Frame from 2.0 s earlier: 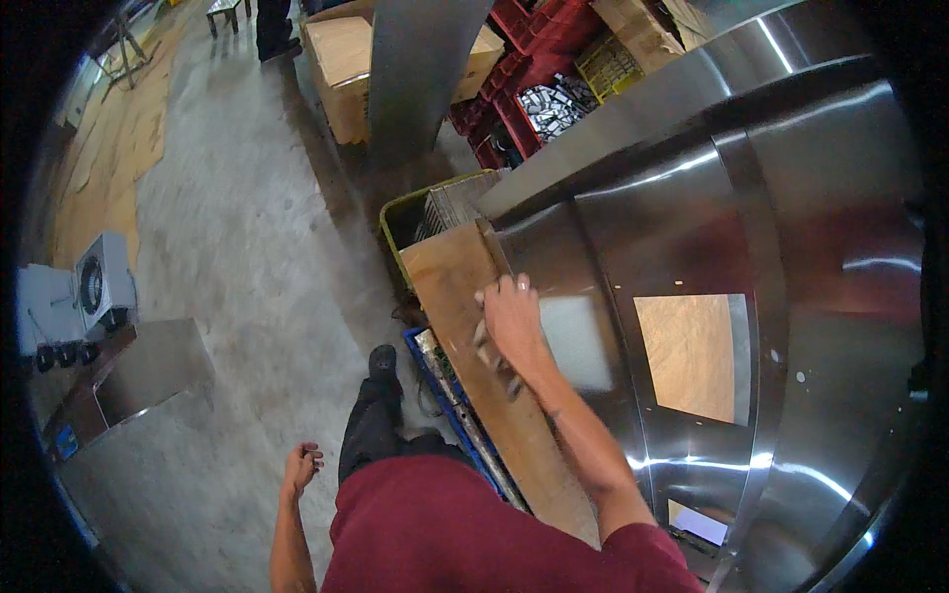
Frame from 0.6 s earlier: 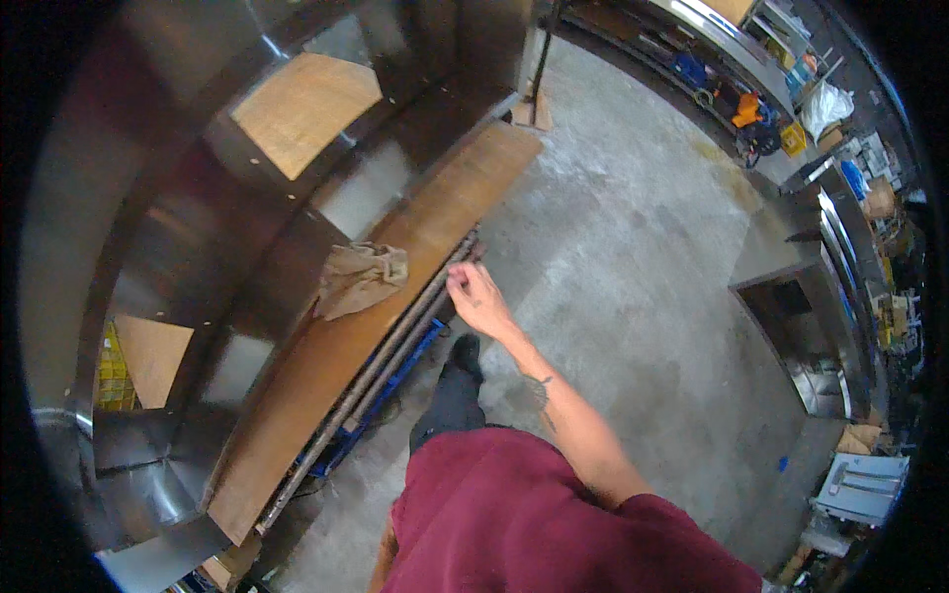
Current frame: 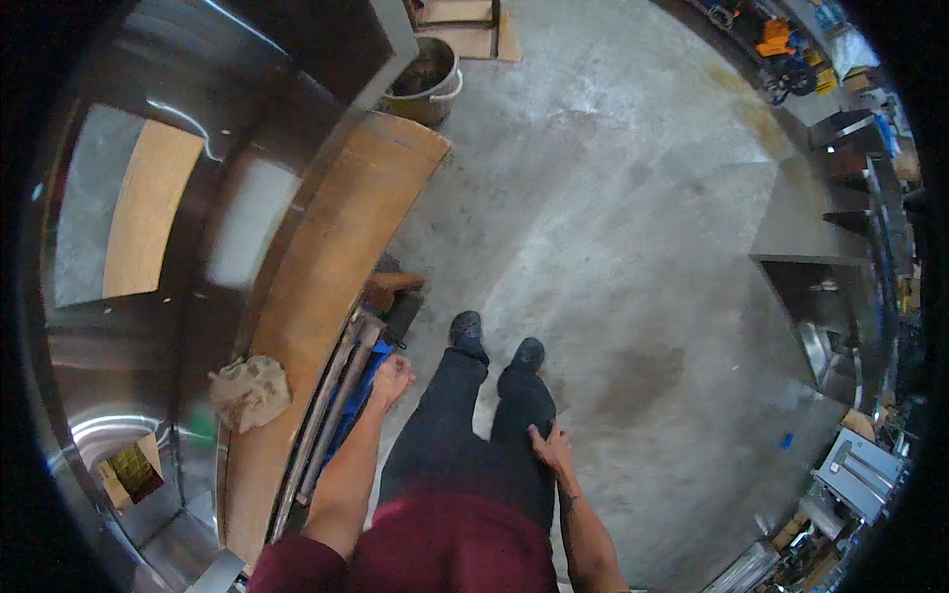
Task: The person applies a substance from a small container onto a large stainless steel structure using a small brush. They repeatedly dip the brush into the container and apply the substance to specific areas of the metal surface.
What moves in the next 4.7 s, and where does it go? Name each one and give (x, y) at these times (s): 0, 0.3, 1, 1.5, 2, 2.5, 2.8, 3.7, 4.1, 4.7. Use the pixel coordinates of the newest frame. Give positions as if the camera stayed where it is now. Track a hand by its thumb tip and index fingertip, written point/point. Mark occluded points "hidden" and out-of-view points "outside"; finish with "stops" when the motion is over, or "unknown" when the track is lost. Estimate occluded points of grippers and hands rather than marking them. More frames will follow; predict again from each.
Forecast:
crumpled tan rag: (249, 391) (249, 391) (249, 391) (249, 391) (251, 407) (171, 369) (213, 400) stops
small red container: hidden hidden (390, 315) (436, 370) (422, 529) (402, 561) (394, 574) (448, 576) (440, 575) (436, 567)
large stainless steel hood: (133, 326) (133, 326) (133, 326) (133, 326) (133, 326) (133, 326) (134, 321) (126, 343) (127, 351) (151, 374)
left hand: (411, 368)/(409, 365) (413, 321)/(401, 317) (397, 308)/(379, 310) (446, 369)/(425, 372) (433, 523)/(412, 529) (409, 558)/(396, 564) (396, 568)/(392, 578) (447, 570)/(446, 580) (441, 571)/(436, 579) (433, 561)/(425, 570)
right hand: (533, 430)/(558, 420) (544, 430)/(576, 409) (545, 403)/(573, 377) (551, 420)/(567, 394) (298, 392)/(270, 357) (199, 367)/(199, 327) (236, 426)/(223, 400) (261, 432)/(251, 415) (281, 434)/(253, 421) (285, 418)/(275, 389)

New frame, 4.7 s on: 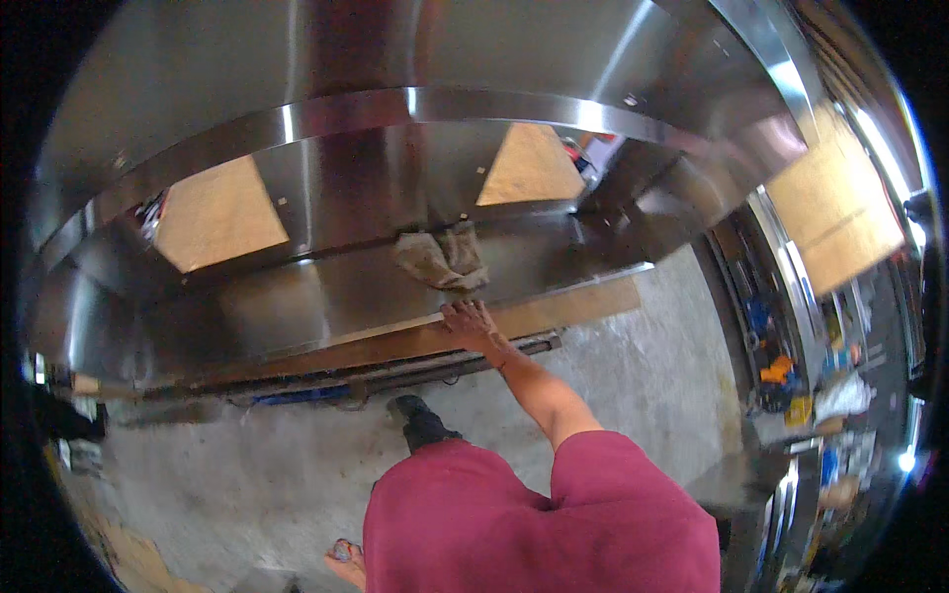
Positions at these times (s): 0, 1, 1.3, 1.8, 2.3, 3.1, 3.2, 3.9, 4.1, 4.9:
small red container: (342, 551) (316, 511) (327, 504) (249, 523) (130, 459) (72, 355) (68, 349) (33, 292) stops
thin orange brush: hidden hidden hidden hidden hidden (71, 341) (67, 336) (37, 280) (36, 280) (37, 295)
large stainless steel hood: (385, 178) (414, 175) (398, 143) stops
left hand: (349, 544)/(325, 546) (331, 508)/(311, 506) (337, 503)/(315, 504) (256, 517)/(237, 517) (139, 459)/(118, 452) (82, 364)/(65, 345) (77, 359)/(61, 339) unknown
right hand: (434, 330)/(447, 309) (486, 340)/(488, 327) (464, 323)/(466, 300) (289, 428)/(283, 415) (135, 422)/(134, 414) (74, 342)/(74, 336) (70, 336)/(70, 330) (36, 279)/(40, 278) (35, 278)/(39, 276) (41, 300)/(35, 291)

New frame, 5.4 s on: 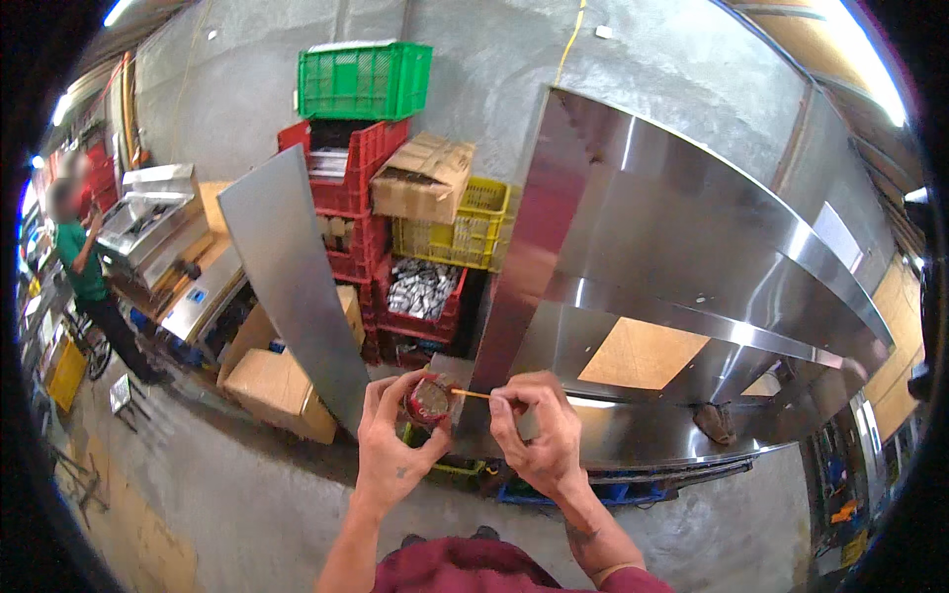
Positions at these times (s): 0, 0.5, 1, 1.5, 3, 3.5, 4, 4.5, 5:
small red container: (430, 402) (433, 387) (420, 391) (417, 395) (414, 398) (418, 397) (414, 402) (418, 403) (416, 385)
thin orange brush: (473, 394) (597, 68) (579, 89) (577, 89) (577, 89) (581, 83) (578, 88) (576, 83) (516, 245)
left hand: (444, 425)/(422, 375) (447, 411)/(428, 360) (432, 414)/(413, 366) (430, 416)/(409, 370) (426, 421)/(406, 374) (430, 420)/(410, 373) (427, 424)/(408, 377) (429, 424)/(410, 377) (425, 411)/(401, 361)
right hand: (495, 400)/(507, 390) (619, 88)/(633, 75) (604, 97)/(619, 89) (602, 99)/(612, 91) (604, 99)/(613, 90) (609, 92)/(619, 85) (606, 97)/(613, 86) (604, 93)/(612, 85) (536, 266)/(541, 242)

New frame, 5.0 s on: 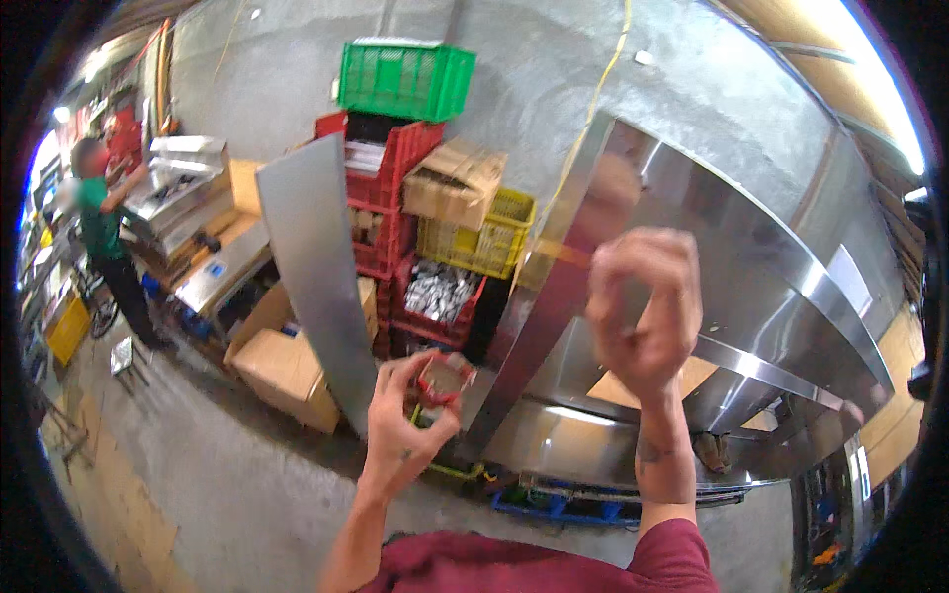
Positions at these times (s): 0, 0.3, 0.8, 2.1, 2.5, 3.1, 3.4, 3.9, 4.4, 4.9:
small red container: (440, 381) (441, 375) (445, 379) (448, 380) (448, 381) (448, 378) (451, 375) (465, 381) stops
thin orange brush: (566, 254) (469, 383) (477, 383) (634, 118) (635, 114) (540, 299) (489, 378) (501, 354) (657, 124) (639, 136)
left hand: (446, 407)/(427, 356) (453, 400)/(432, 347) (457, 402)/(436, 350) (454, 405)/(442, 354) (457, 404)/(444, 354) (459, 402)/(439, 351) (463, 402)/(443, 346) (470, 410)/(454, 353) (476, 404)/(459, 350) (471, 402)/(458, 348)
right hand: (581, 275)/(593, 253) (494, 407)/(485, 381) (497, 398)/(499, 380) (664, 128)/(667, 115) (661, 127)/(664, 111) (571, 308)/(578, 292) (506, 390)/(511, 374) (523, 368)/(528, 346) (680, 141)/(692, 132) (658, 147)/(674, 138)

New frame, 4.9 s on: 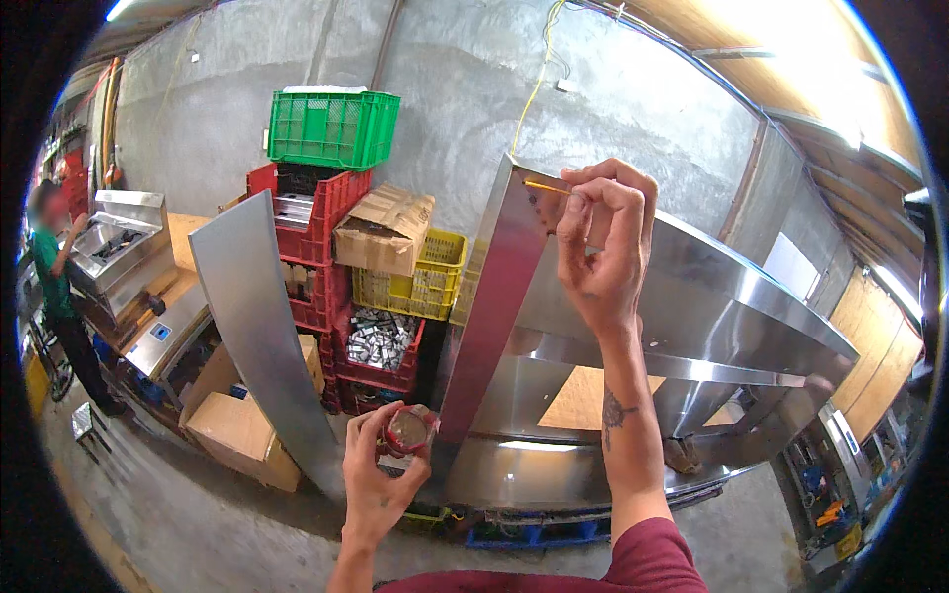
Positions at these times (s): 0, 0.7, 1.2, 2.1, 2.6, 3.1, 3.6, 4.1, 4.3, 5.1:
small red container: (406, 431) (401, 431) (399, 430) (431, 428) (437, 429) (429, 428) (424, 426) stops
thin orange brush: (547, 187) (547, 186) (540, 251) (458, 420) (476, 397) (570, 190) (554, 202) stops
left hand: (417, 455)/(398, 406) (415, 453)/(394, 405) (411, 453)/(390, 407) (447, 457)/(426, 400) (446, 456)/(426, 401) (440, 452)/(418, 401) (435, 452)/(415, 401) stops
right hand: (568, 194)/(582, 184) (566, 193)/(579, 183) (562, 266)/(575, 257) (484, 435)/(474, 414) (505, 400)/(506, 389) (584, 203)/(603, 194) (566, 213)/(582, 200) stops

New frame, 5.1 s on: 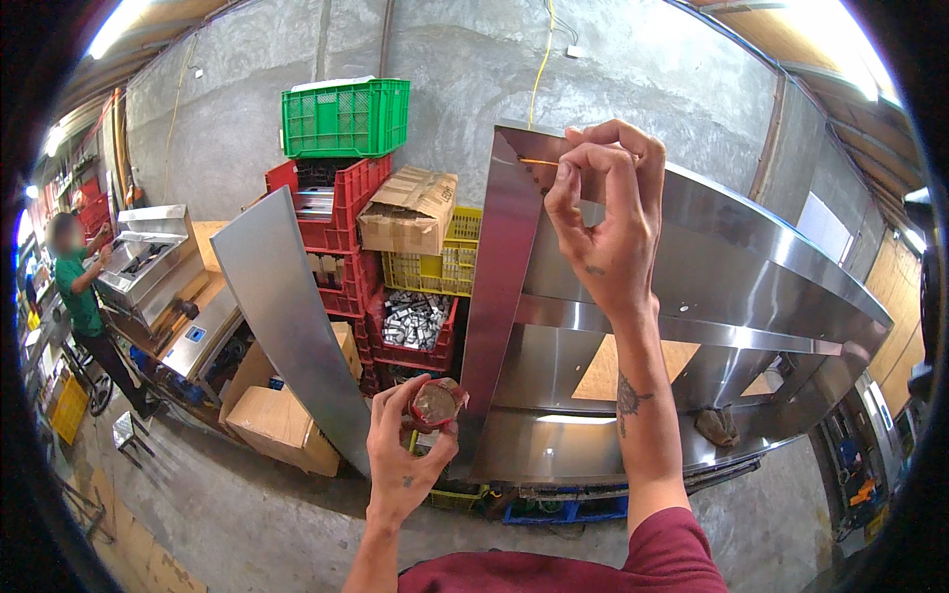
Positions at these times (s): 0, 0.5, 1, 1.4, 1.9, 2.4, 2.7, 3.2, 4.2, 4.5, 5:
small red container: (436, 405) (436, 405) (432, 408) (434, 407) (432, 408) (428, 405) (430, 410) (435, 419) (514, 427) (505, 436) (502, 442)
thin orange brush: (541, 162) (541, 159) (542, 158) (540, 159) (540, 161) (524, 227) (456, 403) (450, 412) (587, 155) (557, 156) (548, 164)
left hand: (448, 429)/(424, 377) (447, 429)/(424, 378) (446, 432)/(422, 379) (447, 431)/(421, 382) (446, 433)/(423, 381) (439, 432)/(413, 382) (441, 436)/(418, 385) (446, 449)/(428, 393) (522, 449)/(492, 406) (520, 457)/(488, 419) (522, 458)/(486, 424)
right hand: (555, 171)/(568, 154) (557, 167)/(569, 153) (558, 167)/(571, 153) (554, 167)/(567, 152) (556, 170)/(570, 155) (546, 247)/(558, 230) (477, 412)/(478, 393) (465, 423)/(467, 407) (602, 166)/(615, 150) (576, 159)/(588, 140) (567, 164)/(574, 148)

